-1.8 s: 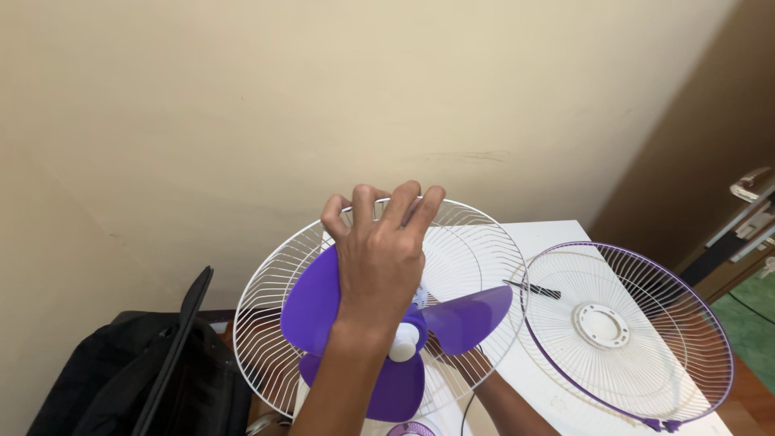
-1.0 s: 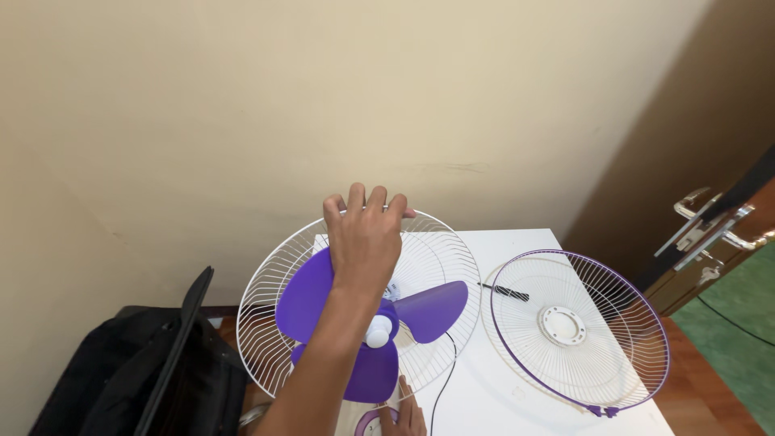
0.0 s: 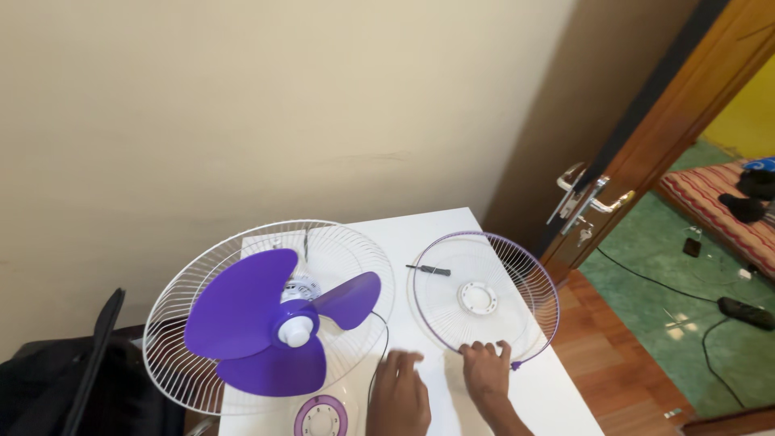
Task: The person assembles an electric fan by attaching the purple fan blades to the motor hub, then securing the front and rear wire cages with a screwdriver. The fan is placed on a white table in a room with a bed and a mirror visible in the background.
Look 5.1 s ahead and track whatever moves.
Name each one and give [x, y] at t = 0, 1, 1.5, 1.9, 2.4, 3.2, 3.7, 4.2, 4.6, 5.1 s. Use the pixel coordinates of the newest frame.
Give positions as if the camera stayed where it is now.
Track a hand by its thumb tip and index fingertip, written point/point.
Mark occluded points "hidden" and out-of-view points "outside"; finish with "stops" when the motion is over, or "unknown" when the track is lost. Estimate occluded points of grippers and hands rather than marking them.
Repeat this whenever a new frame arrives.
table fan with purple blades: [288, 321] [288, 321] [288, 321] [288, 321] [288, 321] [328, 311] [331, 305] [327, 314] [324, 318] [316, 313]
purple-rimmed front fan cage: [483, 298] [609, 375] [392, 392] [336, 371] [324, 323] [323, 308] [330, 304] [325, 313] [321, 316] [314, 313]
left hand: [416, 381]/[419, 357] [509, 263]/[492, 296] [206, 281]/[234, 351] [175, 308]/[215, 333] [181, 288]/[203, 291] [193, 291]/[206, 279] [200, 293]/[213, 263] [196, 304]/[204, 272] [194, 314]/[198, 276] [190, 309]/[188, 275]
right hand: [472, 356]/[464, 350] [585, 284]/[549, 249] [502, 261]/[481, 247] [434, 229]/[421, 222] [411, 223]/[402, 216] [409, 217]/[398, 215] [409, 216]/[402, 218] [405, 224]/[397, 226] [404, 231]/[397, 229] [402, 230]/[397, 228]

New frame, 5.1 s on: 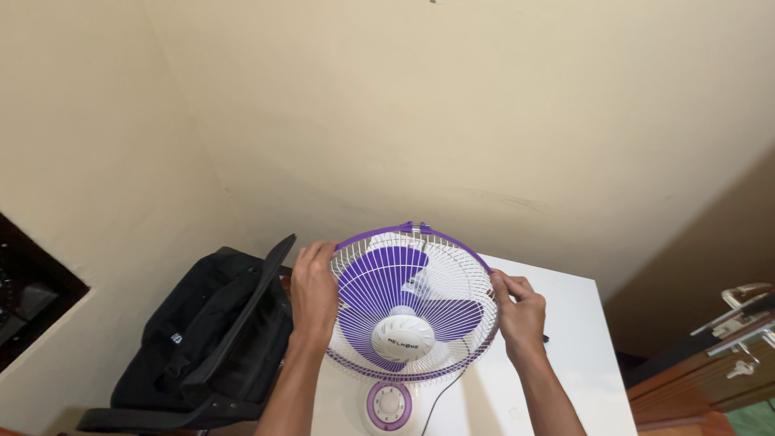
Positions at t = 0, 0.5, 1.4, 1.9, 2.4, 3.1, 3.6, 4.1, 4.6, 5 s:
table fan with purple blades: [404, 310] [406, 313] [404, 307] [402, 310] [390, 307] [389, 307] [388, 306] [399, 304] [402, 307] [410, 307]
left hand: [325, 265]/[333, 243] [333, 252]/[340, 244] [399, 260]/[384, 228] [444, 245]/[441, 217] [486, 264]/[476, 245] [487, 266]/[478, 246] [455, 307]/[454, 281] [364, 381]/[356, 371] [378, 369]/[372, 355] [362, 364]/[363, 349]
right hand: [495, 276]/[491, 272] [498, 277]/[490, 274] [492, 276]/[490, 273] [488, 276]/[485, 274] [491, 320]/[482, 308] [472, 343]/[466, 336] [468, 346]/[464, 331] [442, 363]/[436, 351] [437, 377]/[439, 354] [431, 376]/[428, 358]

